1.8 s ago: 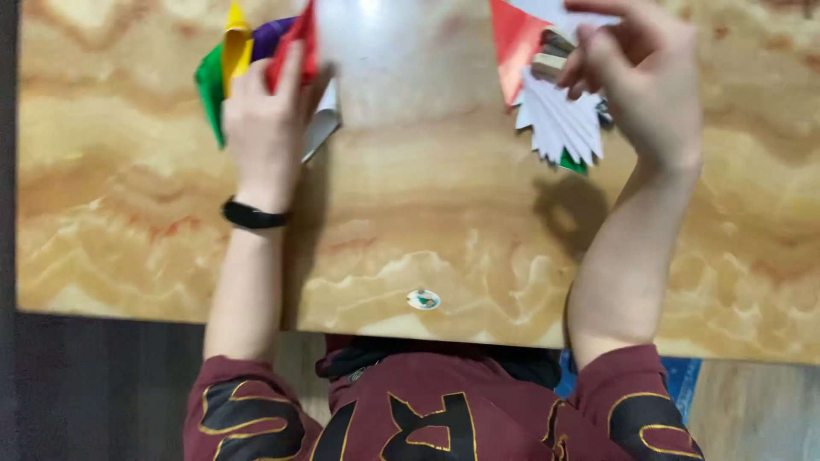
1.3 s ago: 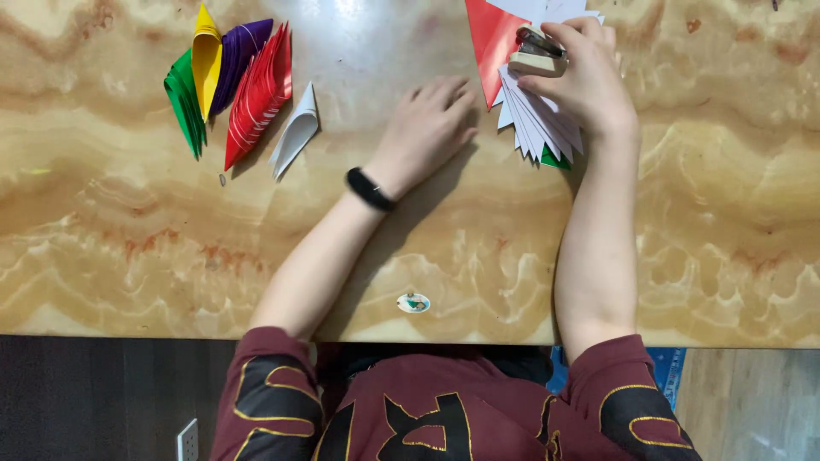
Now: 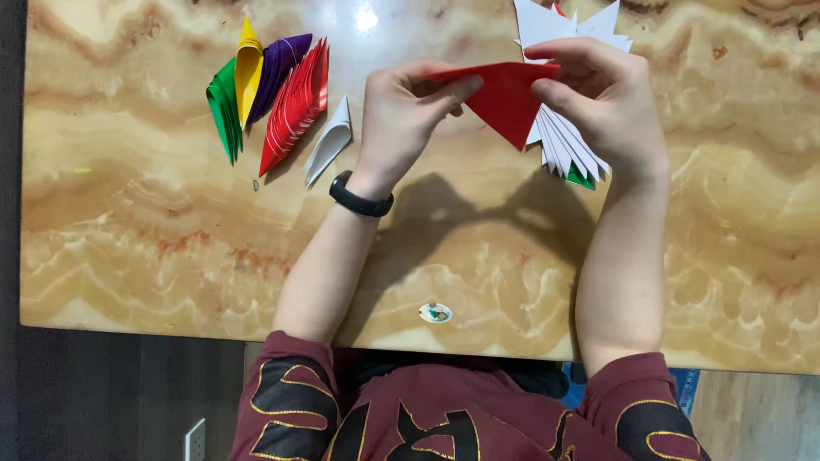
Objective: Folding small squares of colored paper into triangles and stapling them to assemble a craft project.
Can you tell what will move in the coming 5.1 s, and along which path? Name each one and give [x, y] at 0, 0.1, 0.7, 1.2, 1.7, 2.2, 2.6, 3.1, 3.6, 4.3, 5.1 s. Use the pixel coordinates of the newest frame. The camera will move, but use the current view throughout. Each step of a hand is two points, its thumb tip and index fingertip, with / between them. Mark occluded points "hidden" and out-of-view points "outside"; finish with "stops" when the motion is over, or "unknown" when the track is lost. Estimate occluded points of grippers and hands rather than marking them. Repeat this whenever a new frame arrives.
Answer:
red paper sheet: [505, 97] [508, 98] [513, 112] [505, 115] [511, 95] [479, 187] [478, 198] [478, 197] [480, 196] stops
left hand: [470, 88]/[471, 79] [469, 83]/[466, 83] [471, 87]/[475, 90] [470, 80]/[481, 75] [437, 80]/[436, 62] [465, 217]/[472, 203] [468, 201]/[462, 202] [465, 199]/[460, 199] [467, 198]/[460, 201] [466, 197]/[459, 200] [468, 240]/[439, 191]
right hand: [538, 94]/[533, 54] [546, 94]/[544, 51] [563, 93]/[554, 57] [542, 102]/[539, 92] [531, 97]/[535, 88] [482, 214]/[483, 216] [496, 205]/[492, 197] [500, 201]/[500, 197] [500, 196]/[505, 196] [490, 226]/[486, 199] [493, 233]/[483, 198]

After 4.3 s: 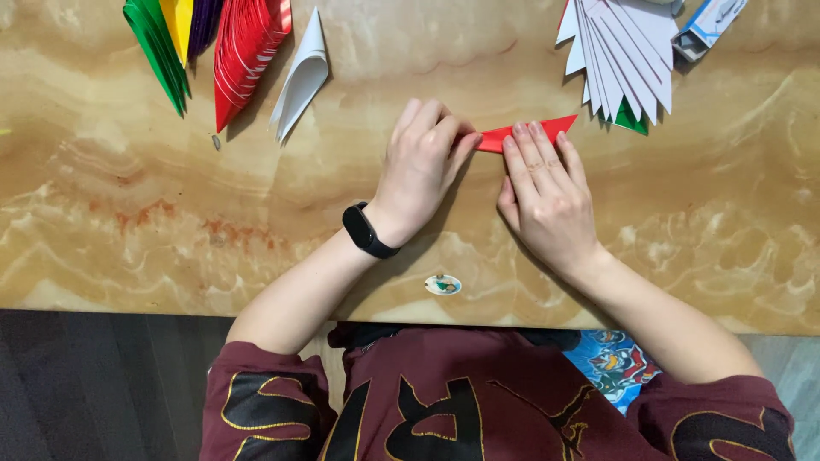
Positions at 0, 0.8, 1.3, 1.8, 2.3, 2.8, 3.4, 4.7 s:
red paper sheet: [510, 136] [507, 136] [500, 128] [517, 121] [517, 114] [530, 111] outside outside
left hand: [479, 136]/[469, 140] [478, 188]/[443, 126] [493, 189]/[496, 132] [461, 169]/[456, 111] [462, 163]/[432, 97] [495, 137]/[500, 115] outside outside
right hand: [507, 172]/[505, 136] [509, 178]/[500, 134] [501, 183]/[498, 134] [544, 173]/[538, 137] [547, 163]/[541, 134] [547, 152]/[565, 98] outside outside

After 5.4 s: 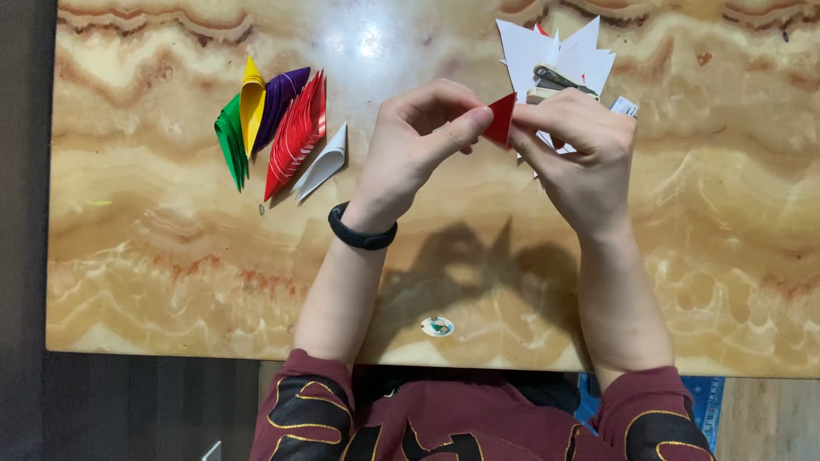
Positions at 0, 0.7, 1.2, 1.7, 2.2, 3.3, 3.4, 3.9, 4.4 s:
red paper sheet: [500, 120] [525, 101] [530, 99] [542, 75] [582, 84] [598, 91] [597, 90] [581, 90] [562, 85]
left hand: [479, 122]/[481, 122] [521, 144]/[519, 118] [504, 137]/[500, 119] [494, 124]/[490, 109] [507, 137]/[505, 98] [507, 135]/[510, 108] [508, 133]/[510, 111] [498, 124]/[501, 108] [485, 114]/[489, 99]
right hand: [510, 132]/[504, 116] [537, 115]/[535, 95] [528, 131]/[527, 110] [545, 117]/[567, 94] [542, 118]/[545, 99] [549, 115]/[551, 107] [547, 115]/[546, 108] [519, 142]/[532, 101] [497, 161]/[498, 115]

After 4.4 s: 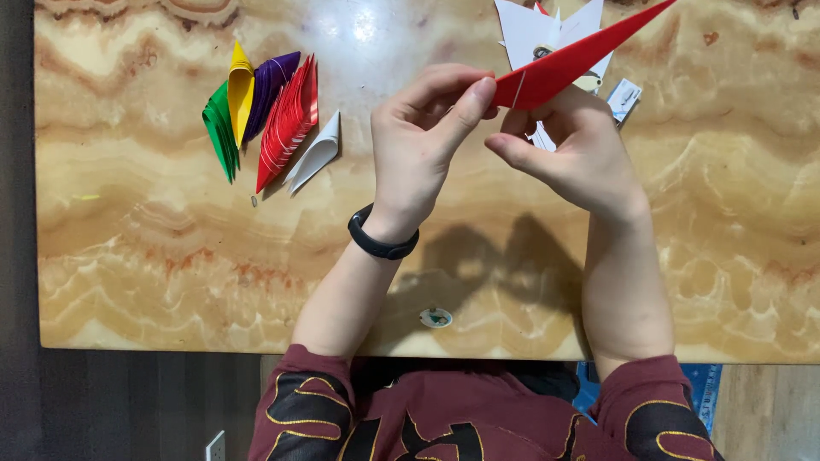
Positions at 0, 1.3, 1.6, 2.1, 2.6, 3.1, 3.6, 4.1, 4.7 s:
red paper sheet: [566, 64] [491, 43] [498, 43] [565, 64] [584, 73] [586, 88] [563, 50] [510, 49] [542, 51]
cream stapler: [570, 70] [593, 51] [528, 91] [537, 109] [541, 112] [546, 119] [548, 104] [573, 73] [563, 93]
left hand: [483, 97]/[488, 81] [447, 65]/[452, 49] [454, 65]/[457, 50] [484, 89]/[488, 77] [498, 102]/[501, 82] [518, 134]/[513, 87] [512, 124]/[508, 52] [480, 90]/[480, 54] [490, 103]/[498, 75]
right hand: [497, 147]/[497, 99] [563, 55]/[599, 35] [507, 121]/[524, 64] [527, 138]/[527, 78] [531, 134]/[536, 87] [523, 140]/[541, 96] [541, 125]/[536, 69] [559, 90]/[568, 53] [607, 53]/[581, 16]

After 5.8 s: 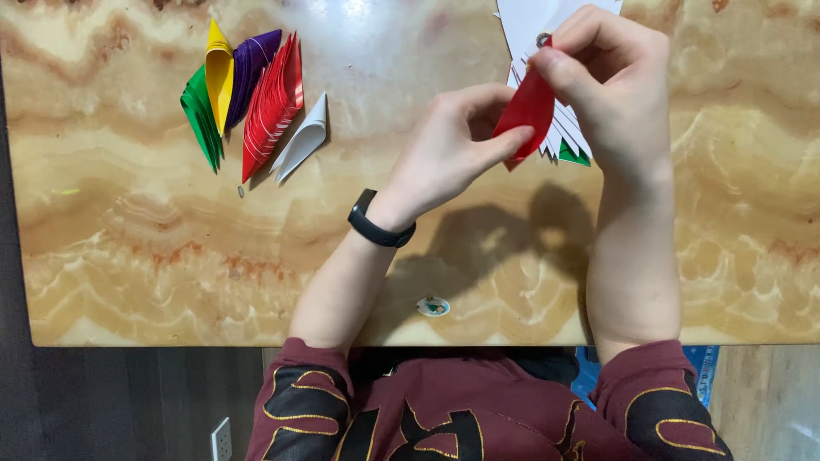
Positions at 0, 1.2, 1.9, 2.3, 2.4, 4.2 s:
red paper sheet: [527, 113] [546, 67] [548, 73] [452, 110] [414, 103] [230, 112]
left hand: [520, 139]/[532, 120] [532, 130]/[540, 94] [497, 122]/[477, 55] [423, 156]/[420, 124] [397, 153]/[394, 126] [500, 149]/[492, 151]
right hand: [543, 62]/[548, 68] outside/[603, 19] [573, 55]/[560, 30] [464, 109]/[458, 90] [448, 116]/[444, 87] unknown

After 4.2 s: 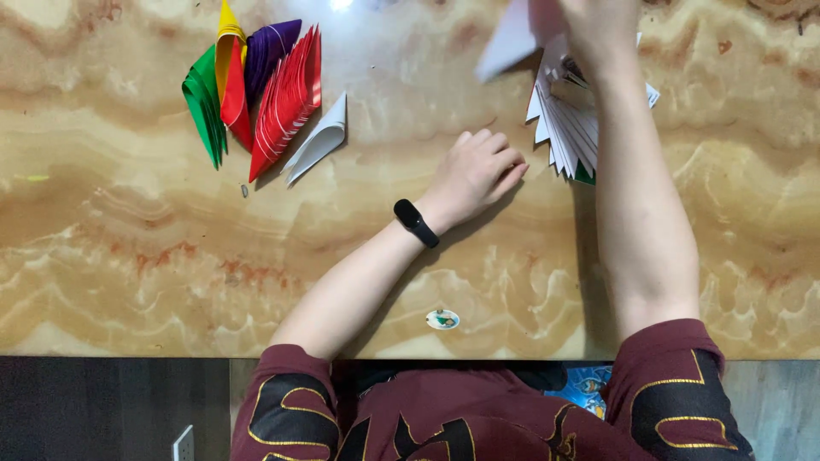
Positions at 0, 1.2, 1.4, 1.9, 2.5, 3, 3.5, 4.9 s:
white paper sheet: hidden [623, 80] [614, 86] [549, 134] [581, 91] [561, 84] [569, 88] [554, 82]
left hand: [523, 164]/[514, 165] [559, 102]/[563, 82] [553, 92]/[551, 80] [532, 114]/[523, 121] [509, 88]/[502, 82] [501, 68]/[501, 55] [494, 77]/[509, 46] [482, 60]/[501, 27]

